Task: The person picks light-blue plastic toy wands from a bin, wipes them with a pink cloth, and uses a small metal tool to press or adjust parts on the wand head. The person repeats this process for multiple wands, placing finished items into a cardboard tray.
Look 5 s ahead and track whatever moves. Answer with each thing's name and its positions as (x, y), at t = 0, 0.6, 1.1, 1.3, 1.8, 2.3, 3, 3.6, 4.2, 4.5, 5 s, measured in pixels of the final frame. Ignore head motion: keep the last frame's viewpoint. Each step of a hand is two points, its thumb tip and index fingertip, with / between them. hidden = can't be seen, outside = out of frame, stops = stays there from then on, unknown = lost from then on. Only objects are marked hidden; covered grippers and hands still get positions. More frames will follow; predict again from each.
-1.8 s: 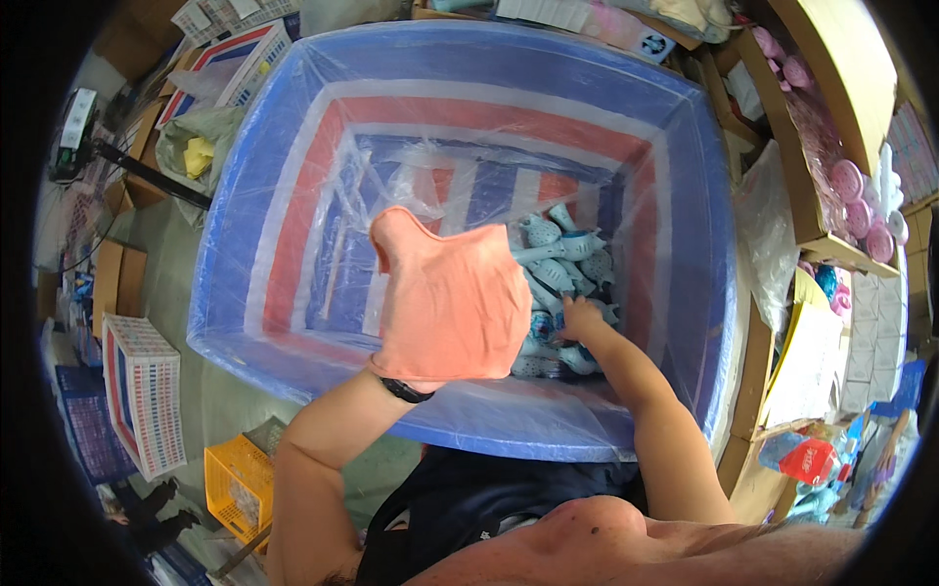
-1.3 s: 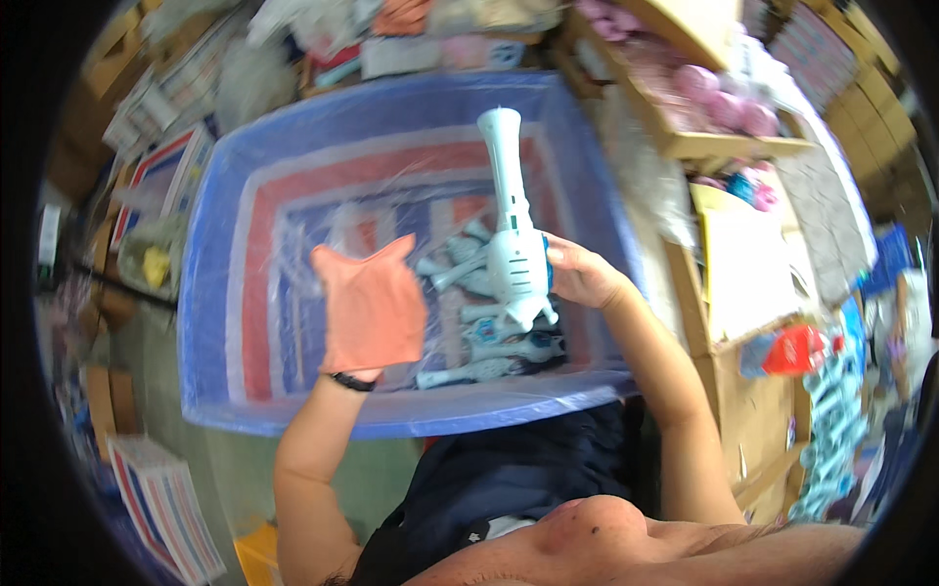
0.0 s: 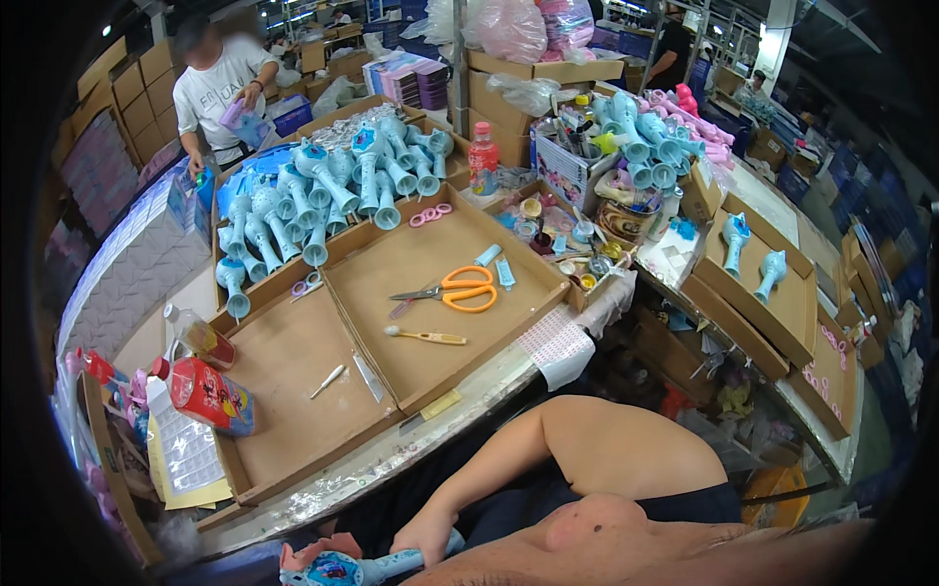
pink cloth: (320, 554) outside (352, 577) outside (317, 579) (345, 584) (364, 580) outside outside (380, 573) (404, 566)
light-blue toy wand: (357, 568) (335, 557) (316, 552) (343, 569) (376, 547) (402, 540) (391, 520) (392, 536) (334, 556) (338, 532) (329, 495)
left hand: (280, 539)/(300, 523) (280, 585)/(285, 552) (287, 572)/(286, 547) (278, 575)/(284, 542) (311, 545)/(301, 541) (326, 551)/(335, 559) (356, 537)/(350, 531) (313, 578)/(332, 548) (311, 577)/(304, 525) (370, 536)/(352, 533) (402, 528)/(384, 521)
right hand: (435, 576)/(409, 565) (396, 557)/(374, 544) (383, 554)/(366, 537) (408, 583)/(388, 567) (439, 532)/(423, 518) (467, 511)/(452, 494) (438, 504)/(422, 495) (430, 494)/(413, 491) (414, 556)/(431, 561) (415, 550)/(405, 543) (278, 466)/(267, 440)

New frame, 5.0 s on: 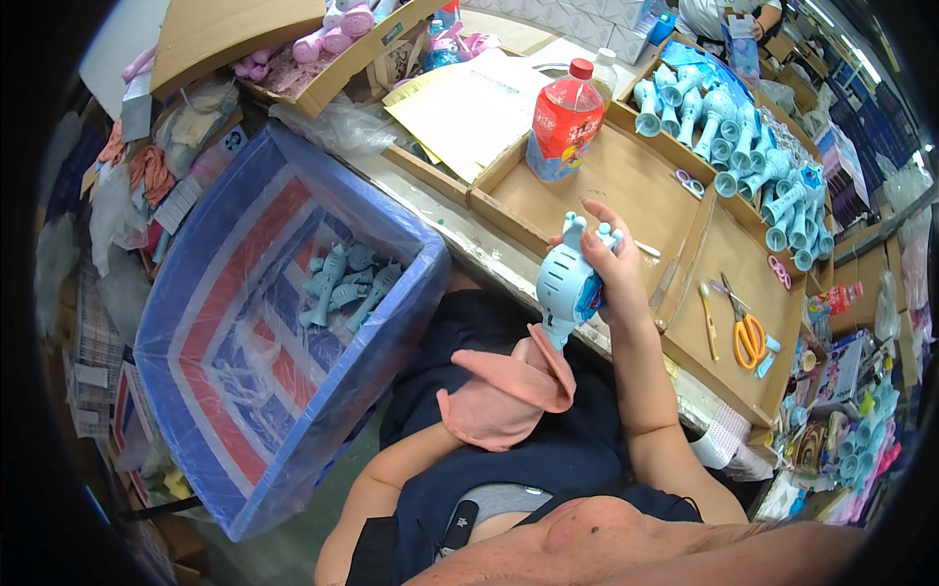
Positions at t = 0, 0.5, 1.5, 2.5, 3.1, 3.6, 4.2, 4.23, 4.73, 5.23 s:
pink cloth: (506, 393) (493, 385) (499, 393) (436, 355) (443, 354) (443, 352) (441, 353) (440, 352) (468, 369) (443, 344)
light-blue toy wand: (566, 297) (565, 281) (559, 301) (503, 361) (501, 350) (503, 346) (503, 348) (502, 348) (523, 384) (494, 351)
left hand: (557, 380)/(557, 359) (563, 369)/(551, 344) (561, 389)/(567, 389) (456, 295)/(512, 301) (448, 290)/(501, 282) (449, 288)/(492, 279) (453, 292)/(497, 279) (458, 297)/(495, 280) (503, 364)/(498, 343) (458, 301)/(482, 306)
right hand: (582, 238)/(577, 209) (579, 221)/(585, 200) (614, 259)/(539, 260) (523, 377)/(509, 402) (515, 384)/(503, 374) (517, 377)/(505, 372) (514, 382)/(502, 366) (513, 385)/(502, 364) (494, 383)/(485, 353) (536, 406)/(535, 370)

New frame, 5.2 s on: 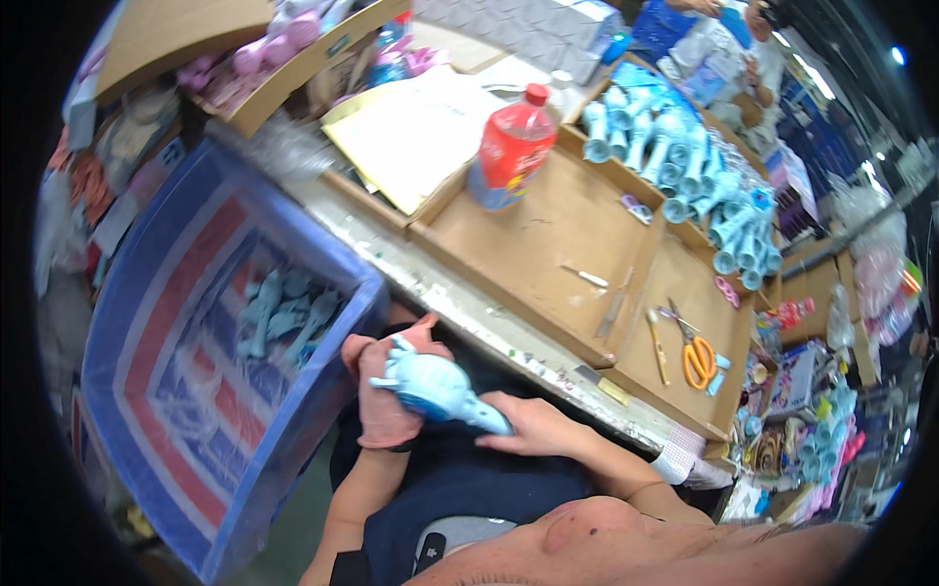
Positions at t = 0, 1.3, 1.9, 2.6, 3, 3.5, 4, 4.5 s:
pink cloth: (387, 388) (400, 373) (386, 371) (384, 350) (190, 393) (183, 424) (208, 429) (203, 414)
light-blue toy wand: (266, 305) (266, 305) (266, 305) (266, 305) (266, 305) (266, 305) (294, 326) (218, 296)
plastic bottle with red label and cap: (511, 151) (516, 145) (444, 272) (508, 200) (522, 152) (507, 154) stops
left hand: (400, 343)/(425, 348) (437, 357)/(427, 350) (421, 337)/(411, 331) (407, 318)/(388, 309) (178, 350)/(196, 339) (171, 391)/(189, 375) (206, 400)/(229, 395) (164, 399)/(201, 375)
right hand: (487, 442)/(482, 406) (501, 156)/(561, 122) (461, 287)/(411, 308) (488, 221)/(539, 156) (520, 146)/(571, 124) (286, 305)/(278, 301) (299, 321)/(292, 312) (233, 324)/(229, 304)

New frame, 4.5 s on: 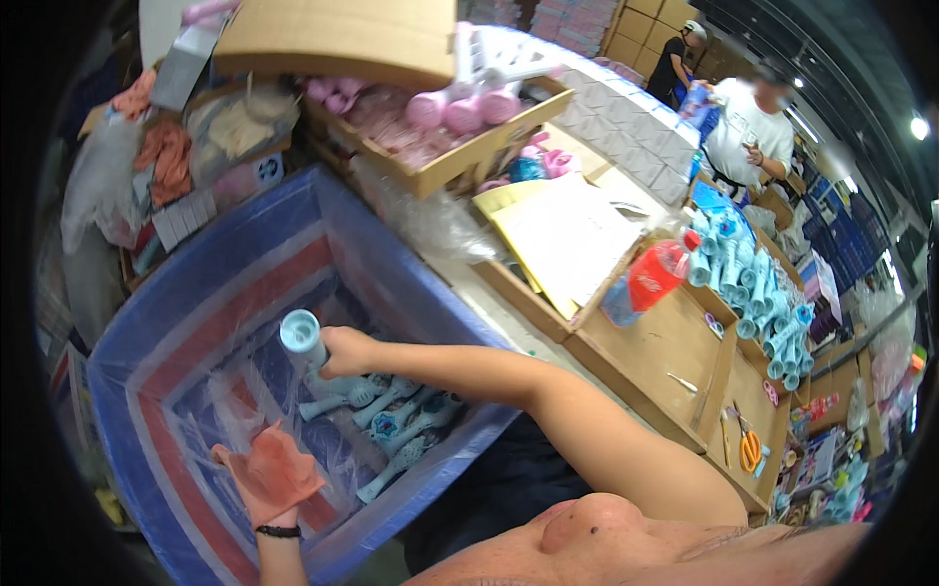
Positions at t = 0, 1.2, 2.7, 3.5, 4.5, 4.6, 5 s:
pink cloth: (273, 472) (457, 447) (511, 472) (506, 457) (499, 473) (487, 461) (484, 484)
light-blue toy wand: (308, 347) (519, 461) (546, 447) (569, 486) (564, 490) (561, 481) (566, 493)
left hand: (220, 443)/(277, 429) (501, 432)/(476, 408) (524, 419)/(549, 402) (546, 442)/(543, 438) (537, 441)/(525, 424) (531, 436)/(514, 419) (507, 445)/(518, 441)
right hand: (326, 383)/(320, 359) (540, 517)/(534, 503) (540, 497)/(542, 472) (585, 528)/(586, 508) (594, 518)/(580, 494) stops

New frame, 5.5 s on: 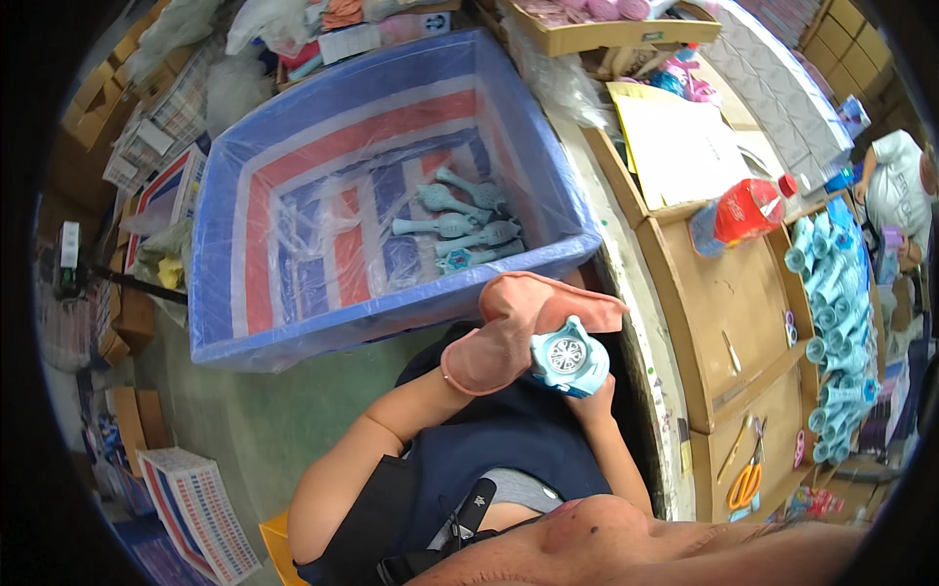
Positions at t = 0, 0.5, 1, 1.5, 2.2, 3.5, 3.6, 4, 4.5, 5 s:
pink cloth: (511, 328) (505, 334) (489, 292) (498, 312) (524, 353) (530, 386) (533, 383) (544, 386) (547, 362) (542, 385)
light-blue toy wand: (569, 360) (561, 365) (547, 342) (553, 313) (560, 297) (595, 345) (593, 342) (633, 342) (648, 335) (650, 323)
left hand: (574, 342)/(582, 312) (545, 321)/(552, 305) (498, 244)/(554, 270) (518, 242)/(570, 272) (554, 331)/(586, 315) (595, 411)/(599, 395) (596, 408)/(599, 393) (606, 403)/(606, 393) (615, 384)/(608, 375) (599, 403)/(606, 386)
right hand: (558, 370)/(569, 358) (568, 393)/(583, 380) (560, 417)/(559, 419) (539, 393)/(540, 397) (591, 375)/(540, 392) (633, 360)/(620, 294) (633, 357)/(619, 294) (686, 313)/(653, 285) (693, 304)/(672, 288) (712, 317)/(671, 279)

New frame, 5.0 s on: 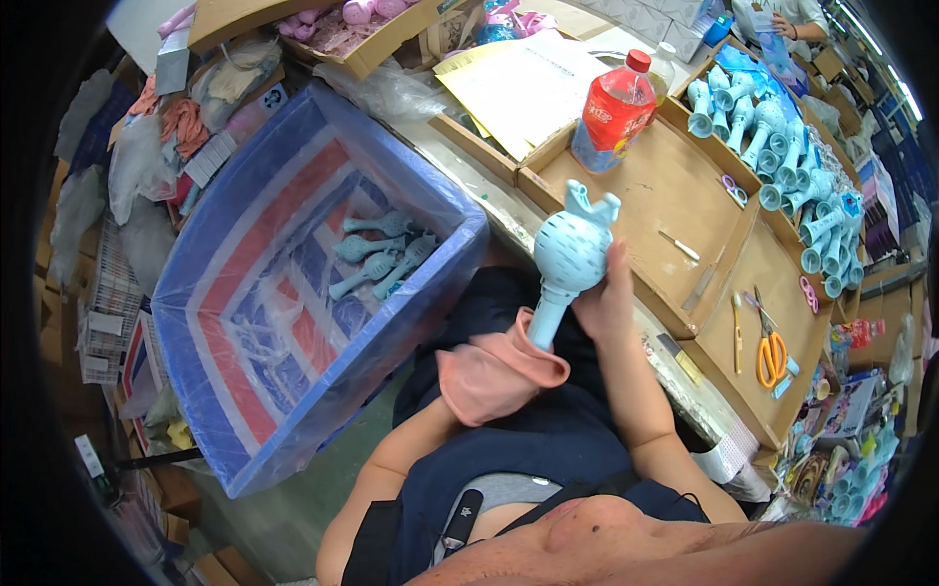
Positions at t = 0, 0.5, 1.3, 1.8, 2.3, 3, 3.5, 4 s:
pink cloth: (496, 375) (499, 383) (507, 361) (517, 358) (519, 393) (512, 370) (479, 332) (468, 319)
light-blue toy wand: (566, 268) (568, 292) (586, 290) (594, 291) (602, 290) (572, 276) (522, 295) (524, 352)
left hand: (557, 366)/(559, 346) (561, 384)/(560, 366) (560, 368)/(554, 365) (566, 366)/(568, 344) (581, 411)/(568, 399) (544, 327)/(567, 368) (476, 266)/(537, 277) (522, 296)/(525, 293)
right hand: (624, 230)/(569, 215) (620, 223)/(553, 211) (617, 214)/(599, 207) (631, 215)/(618, 208) (659, 202)/(619, 198) (634, 234)/(571, 214) (517, 327)/(546, 294) (514, 392)/(549, 365)

